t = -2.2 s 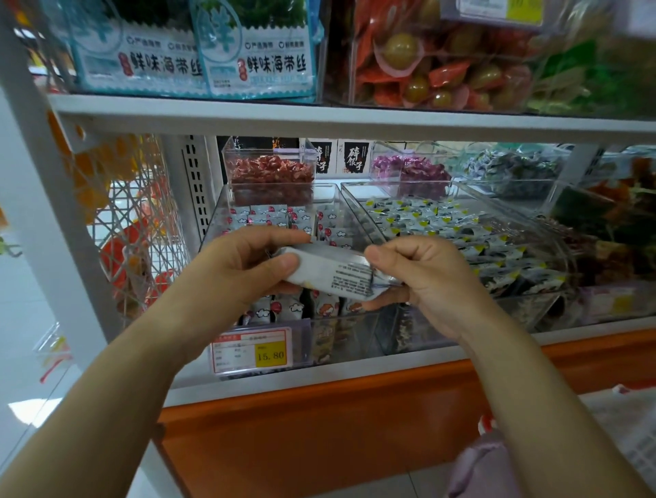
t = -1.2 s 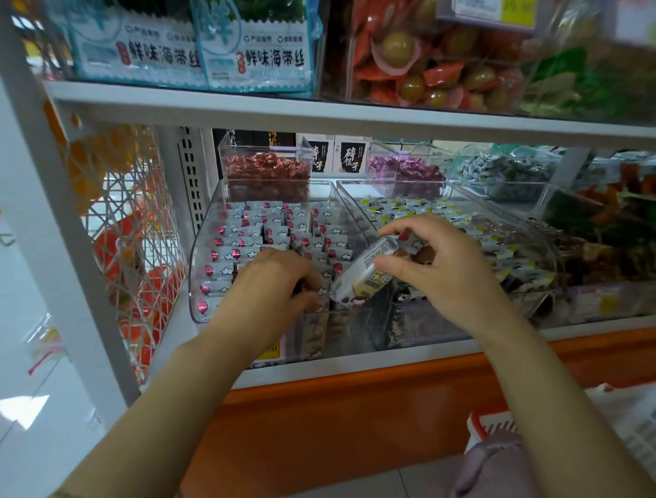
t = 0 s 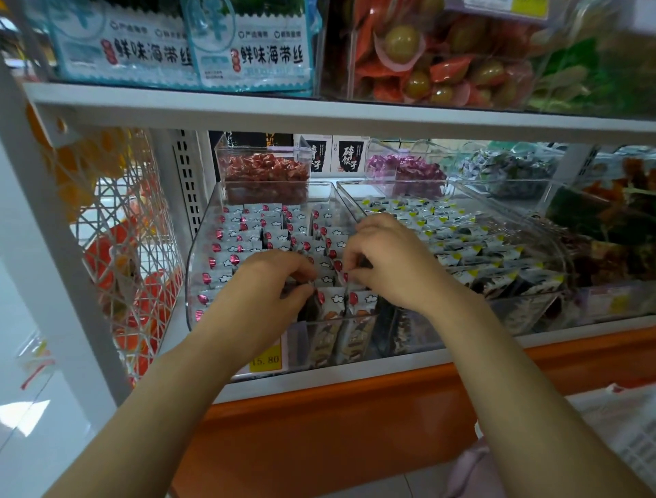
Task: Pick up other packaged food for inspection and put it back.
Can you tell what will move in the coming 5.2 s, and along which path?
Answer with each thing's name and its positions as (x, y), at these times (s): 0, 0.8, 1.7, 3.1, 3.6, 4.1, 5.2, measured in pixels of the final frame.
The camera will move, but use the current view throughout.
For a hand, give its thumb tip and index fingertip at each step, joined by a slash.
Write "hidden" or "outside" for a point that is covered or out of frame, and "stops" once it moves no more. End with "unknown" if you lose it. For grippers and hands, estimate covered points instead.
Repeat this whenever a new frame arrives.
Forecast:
small cartoon-printed snack packet: hidden (346, 244) (326, 239) (330, 277) (321, 277) (329, 247) (379, 244)
left hand: (309, 275)/(321, 263) (291, 237)/(309, 240) (267, 236)/(277, 241) (313, 261)/(300, 270) (292, 249)/(289, 270) (304, 251)/(314, 239) (337, 287)/(364, 305)
right hand: (346, 270)/(343, 268) (388, 216)/(383, 229) (374, 245)/(375, 235) (353, 244)/(354, 252) (352, 246)/(349, 257) (364, 235)/(354, 229) (371, 218)/(382, 205)

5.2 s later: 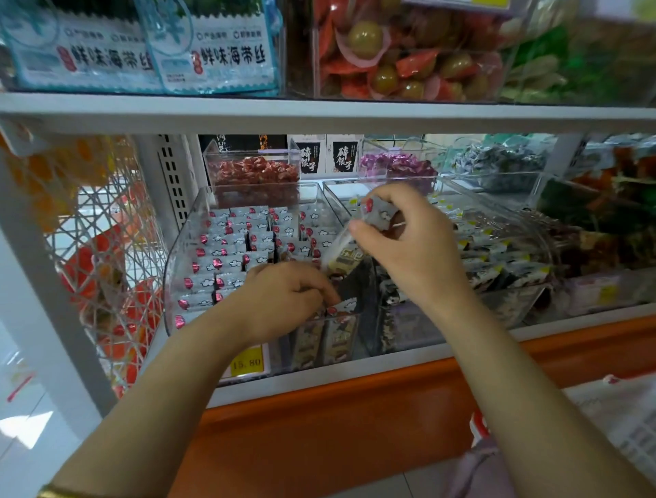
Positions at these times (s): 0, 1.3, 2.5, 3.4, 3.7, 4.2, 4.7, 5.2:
small cartoon-printed snack packet: (354, 241) (333, 283) (331, 276) stops
small cartoon-printed snack packet: hidden hidden (330, 266) (331, 238) (332, 225) (324, 225) (297, 216) (306, 224)
left hand: (319, 287)/(345, 304) (319, 272)/(313, 269) (315, 261)/(305, 270) (291, 266)/(297, 243) (293, 246)/(299, 237) (276, 217)/(288, 223) (248, 213)/(252, 218) (268, 239)/(274, 211)
right hand: (348, 216)/(360, 203) (328, 264)/(322, 260) (325, 255)/(325, 254) (343, 194)/(341, 198) (357, 184)/(353, 188) (363, 200)/(358, 205) (349, 225)/(342, 212) (362, 199)/(357, 211)

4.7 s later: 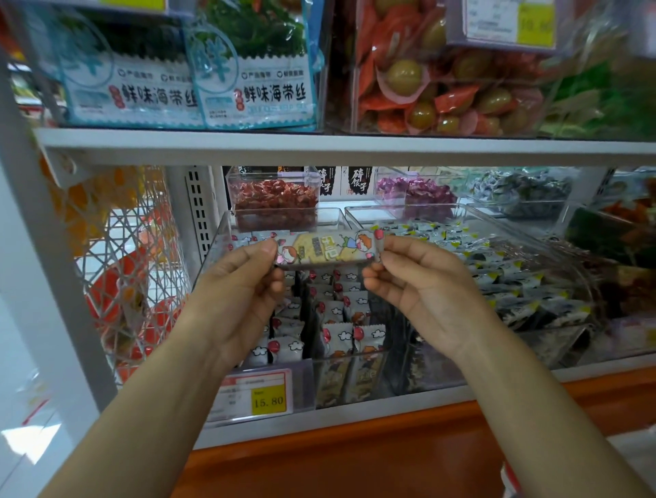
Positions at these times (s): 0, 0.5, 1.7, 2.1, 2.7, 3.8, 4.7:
small cartoon-printed snack packet: (326, 247) (336, 256) (339, 283) (345, 272) (363, 251) (370, 271) (359, 302)
left hand: (276, 243)/(281, 249) (296, 271)/(304, 242) (315, 258)/(318, 279) (315, 252)/(327, 263) (337, 256)/(335, 244) (351, 309)/(363, 313) (303, 286)/(336, 290)
right hand: (378, 257)/(371, 244) (393, 232)/(388, 244) (364, 249)/(367, 269) (373, 243)/(370, 261) (379, 240)/(371, 224) (364, 256)/(369, 241) (354, 283)/(352, 291)

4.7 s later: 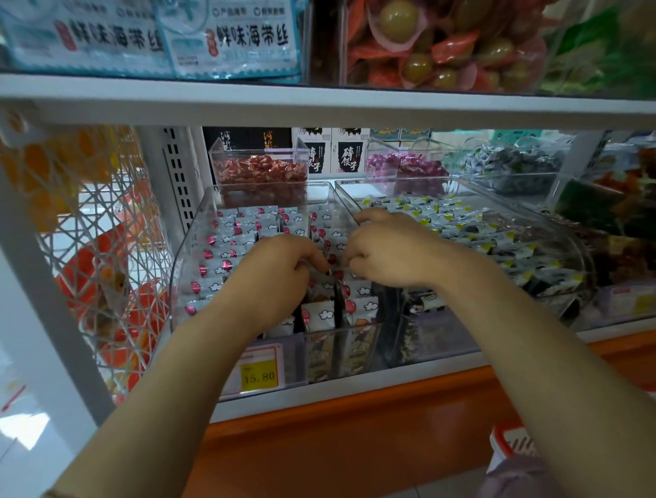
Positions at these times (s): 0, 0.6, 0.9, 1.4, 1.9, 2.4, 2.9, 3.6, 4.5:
small cartoon-printed snack packet: hidden (338, 251) (344, 230) (337, 223) (331, 214) (333, 220) (347, 244) (328, 268) (337, 226)
left hand: (293, 260)/(327, 264) (285, 247)/(313, 254) (281, 239)/(307, 235) (288, 231)/(300, 233) (279, 227)/(276, 220) (295, 220)/(291, 227) (314, 247)/(312, 221) (301, 239)/(303, 258) (301, 218)/(318, 218)
right hand: (346, 257)/(344, 266) (342, 223)/(337, 227) (370, 180)/(369, 188) (386, 204)/(381, 209) (376, 230)/(372, 211) (383, 210)/(377, 221) (368, 215)/(363, 231) (346, 231)/(342, 245) (371, 217)/(355, 205)

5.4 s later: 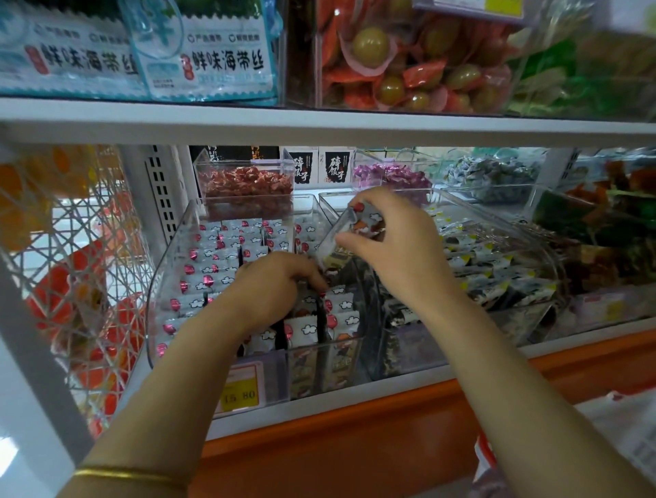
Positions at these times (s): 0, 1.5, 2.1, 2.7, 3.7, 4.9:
small cartoon-printed snack packet: (345, 236) (324, 273) stops
small cartoon-printed snack packet: hidden (313, 225) (287, 241) (296, 235) (304, 260) (289, 231)
left hand: (278, 286)/(330, 289) (257, 248)/(274, 225) (250, 244)/(260, 249) (249, 252)/(252, 237) (280, 258)/(283, 246) (268, 243)/(279, 235)
right hand: (334, 226)/(346, 198) (338, 189)/(342, 189) (343, 233)/(340, 230) (356, 245)/(352, 211) (334, 227)/(331, 249) (333, 227)/(329, 211)

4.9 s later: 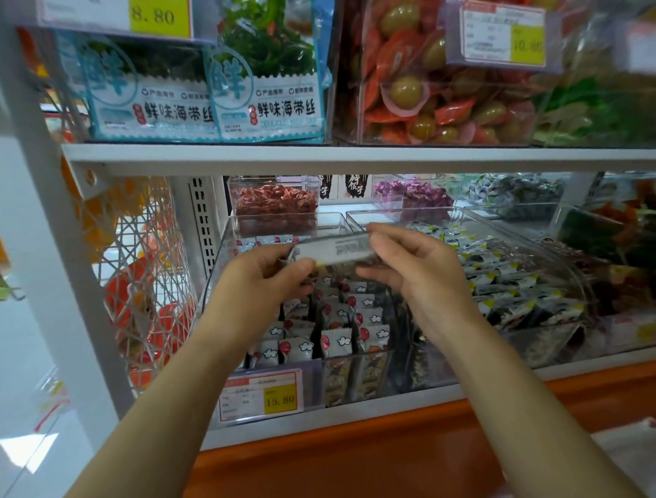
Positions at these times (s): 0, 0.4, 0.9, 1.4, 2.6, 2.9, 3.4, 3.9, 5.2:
small cartoon-printed snack packet: (334, 253) (382, 230) (358, 267) (348, 276) (348, 276) (348, 276) (348, 276) hidden hidden
small cartoon-printed snack packet: hidden hidden hidden (342, 260) (335, 252) (330, 247) (334, 246) (335, 258) (344, 282)
left hand: (308, 260)/(317, 253) (335, 269)/(335, 255) (351, 297)/(355, 282) (324, 283)/(325, 282) (287, 251)/(297, 260) (282, 250)/(282, 259) (286, 257)/(286, 254) (305, 265)/(307, 247) (321, 271)/(320, 273)
right hand: (367, 247)/(363, 232) (385, 225)/(400, 205) (340, 262)/(340, 240) (347, 234)/(330, 241) (371, 246)/(376, 248) (374, 262)/(367, 241) (379, 256)/(384, 233) (371, 250)/(365, 234) (363, 250)/(358, 264)

